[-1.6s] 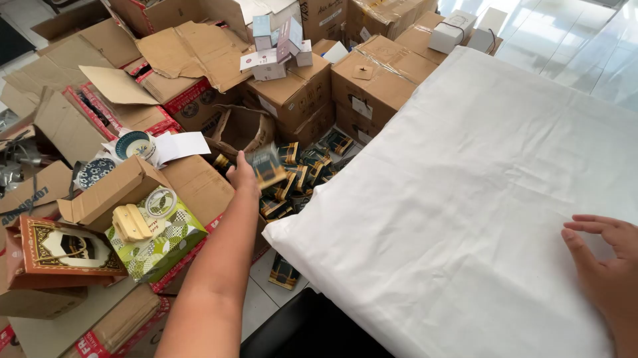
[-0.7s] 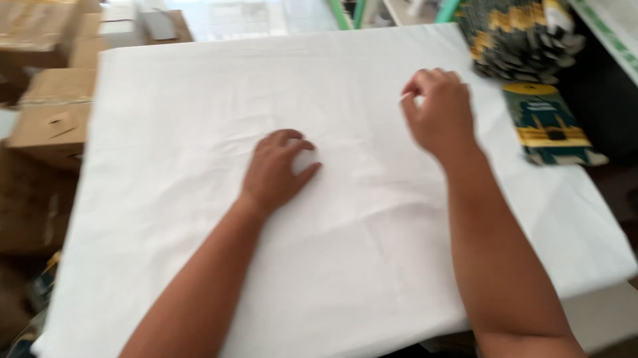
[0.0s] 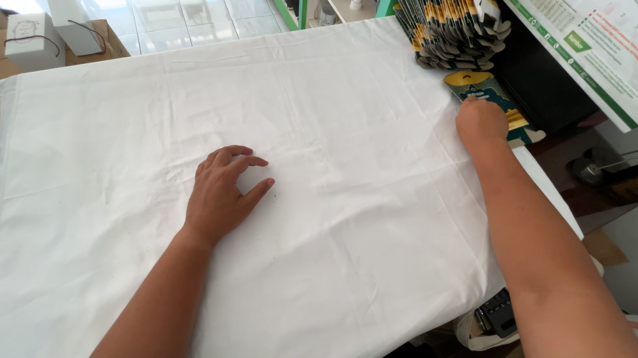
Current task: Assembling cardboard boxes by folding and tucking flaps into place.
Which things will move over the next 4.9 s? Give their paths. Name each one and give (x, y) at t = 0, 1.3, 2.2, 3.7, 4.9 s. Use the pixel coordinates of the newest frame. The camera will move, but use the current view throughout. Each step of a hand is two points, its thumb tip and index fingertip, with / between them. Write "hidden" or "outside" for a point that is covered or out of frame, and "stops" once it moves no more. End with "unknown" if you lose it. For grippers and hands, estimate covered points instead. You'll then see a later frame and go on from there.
green and gold gift box with cord handle: (493, 105) (194, 154) (192, 128) (168, 148) (157, 171)
left hand: (267, 183)/(264, 166) (189, 162)/(194, 172) (183, 153)/(182, 147) (242, 175)/(179, 121) (180, 162)/(197, 145)
right hand: (469, 108)/(476, 113) (257, 133)/(250, 142) (258, 134)/(256, 122) (229, 148)/(217, 123) (231, 158)/(221, 142)

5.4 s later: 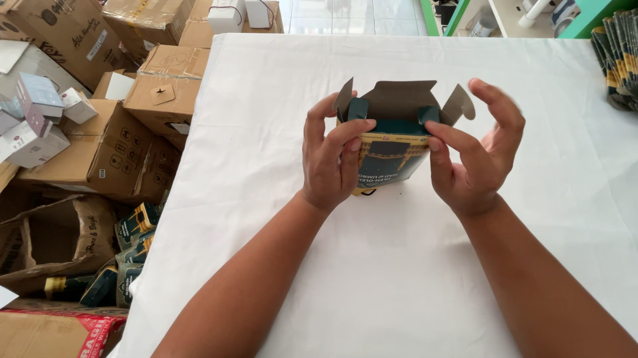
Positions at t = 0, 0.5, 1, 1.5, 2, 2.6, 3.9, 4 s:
green and gold gift box with cord handle: (393, 141) (390, 132) (399, 136) (401, 139) (398, 135) (404, 136) (411, 133) (411, 133)
left hand: (349, 134)/(368, 124) (360, 129)/(381, 103) (388, 159)/(391, 133) (389, 160)/(390, 141) (389, 159)/(386, 144) (374, 133)/(363, 107) (412, 169)/(412, 141) (411, 168)/(411, 141)
right hand: (442, 137)/(431, 125) (417, 157)/(437, 124) (413, 148)/(411, 135) (412, 152)/(413, 137) (415, 158)/(419, 143) (439, 123)/(433, 111) (429, 150)/(436, 136) (424, 153)/(432, 136)

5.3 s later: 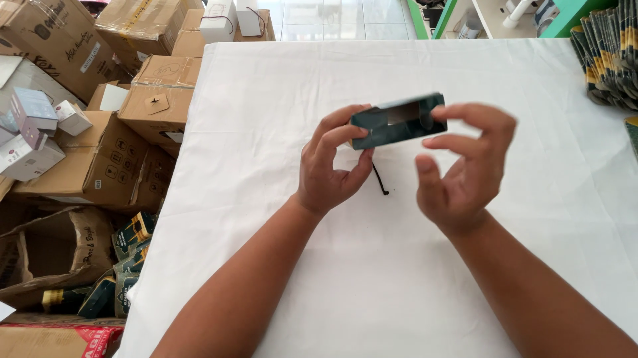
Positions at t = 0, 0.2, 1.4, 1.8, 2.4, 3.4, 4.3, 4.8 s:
green and gold gift box with cord handle: (396, 123) (398, 129) (398, 135) (396, 139) (384, 123) (390, 136) (392, 132) (388, 128)
left hand: (372, 145)/(365, 132) (366, 146)/(365, 142) (382, 156)/(375, 142) (389, 162)/(382, 135) (369, 140)/(370, 110) (387, 154)/(390, 153) (400, 149)/(392, 144) (393, 139)/(385, 140)
right hand: (420, 163)/(425, 141) (395, 137)/(411, 131) (389, 142)/(400, 146) (390, 140)/(398, 151) (429, 116)/(413, 109) (416, 144)/(407, 134) (406, 126)/(402, 121) (410, 147)/(407, 111)

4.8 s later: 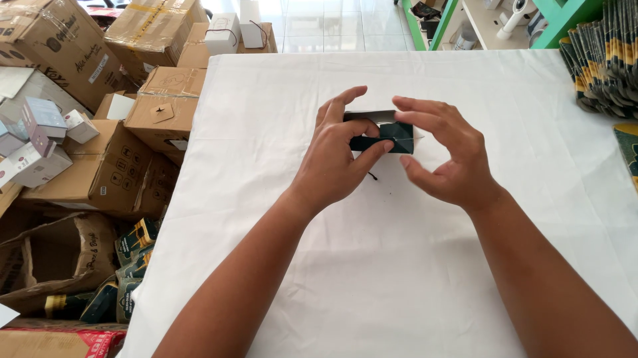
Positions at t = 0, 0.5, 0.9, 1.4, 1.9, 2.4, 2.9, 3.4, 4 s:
green and gold gift box with cord handle: (382, 134) (385, 123) (377, 127) (377, 126) (384, 153) (384, 163) (374, 145) (374, 148) (366, 137)
left hand: (387, 145)/(379, 146) (367, 133)/(363, 111) (356, 129)/(351, 109) (403, 172)/(369, 108) (404, 201)/(393, 156) (395, 225)/(405, 173) (399, 194)/(376, 160) (396, 193)/(375, 163) (394, 174)/(364, 148)
right hand: (403, 152)/(399, 118) (418, 134)/(420, 109) (414, 134)/(412, 111) (394, 160)/(378, 133) (394, 168)/(392, 104) (419, 124)/(398, 115) (387, 149)/(387, 105) (389, 143)/(396, 127) (355, 184)/(393, 106)

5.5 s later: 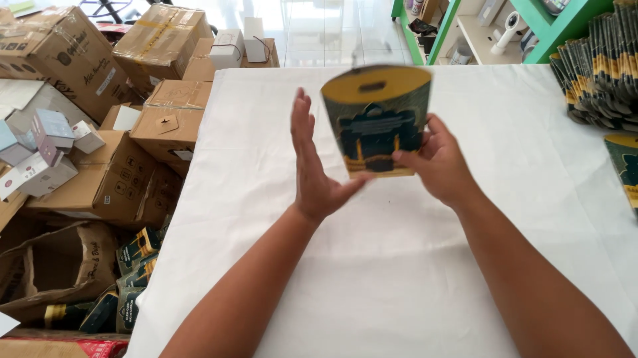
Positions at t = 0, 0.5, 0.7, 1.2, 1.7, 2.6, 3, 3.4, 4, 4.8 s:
green and gold gift box with cord handle: (378, 121) (358, 160) (369, 170) (364, 180) (367, 187) (371, 166) (374, 166) (374, 167) (381, 156) (383, 157)
left hand: (374, 174)/(299, 98) (390, 183)/(351, 106) (387, 201)/(368, 112) (361, 209)/(374, 147) (365, 223)/(388, 150) (367, 168)/(364, 141) (362, 163)/(361, 153) (370, 167)/(365, 158) (362, 148)/(336, 135) (369, 156)/(372, 138)
right hand: (392, 156)/(403, 121) (362, 211)/(362, 140) (411, 144)/(422, 108) (418, 150)/(412, 126) (418, 160)/(376, 152) (392, 158)/(390, 139) (400, 158)/(392, 146) (385, 170)/(381, 154) (390, 167)/(442, 116) (407, 144)/(414, 133)

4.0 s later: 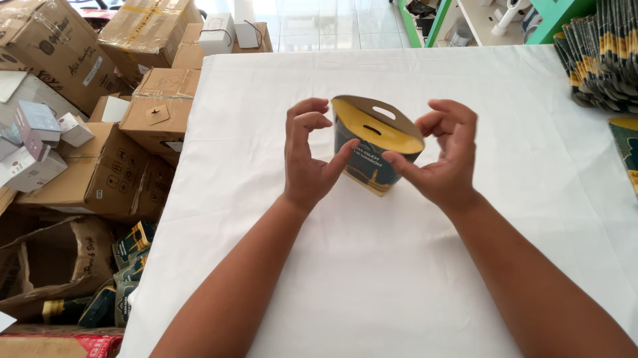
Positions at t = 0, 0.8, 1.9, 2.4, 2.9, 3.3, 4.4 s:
left hand: (355, 136)/(327, 124) (362, 145)/(365, 126) (370, 140)/(367, 143) (332, 130)/(364, 137) (371, 138)/(368, 137) (376, 152)/(370, 142) (339, 117)/(328, 113)
right hand: (384, 156)/(439, 101) (402, 131)/(410, 120) (399, 134)/(401, 141) (421, 127)/(387, 139) (397, 124)/(394, 118) (381, 141)/(385, 146) (390, 134)/(377, 140)

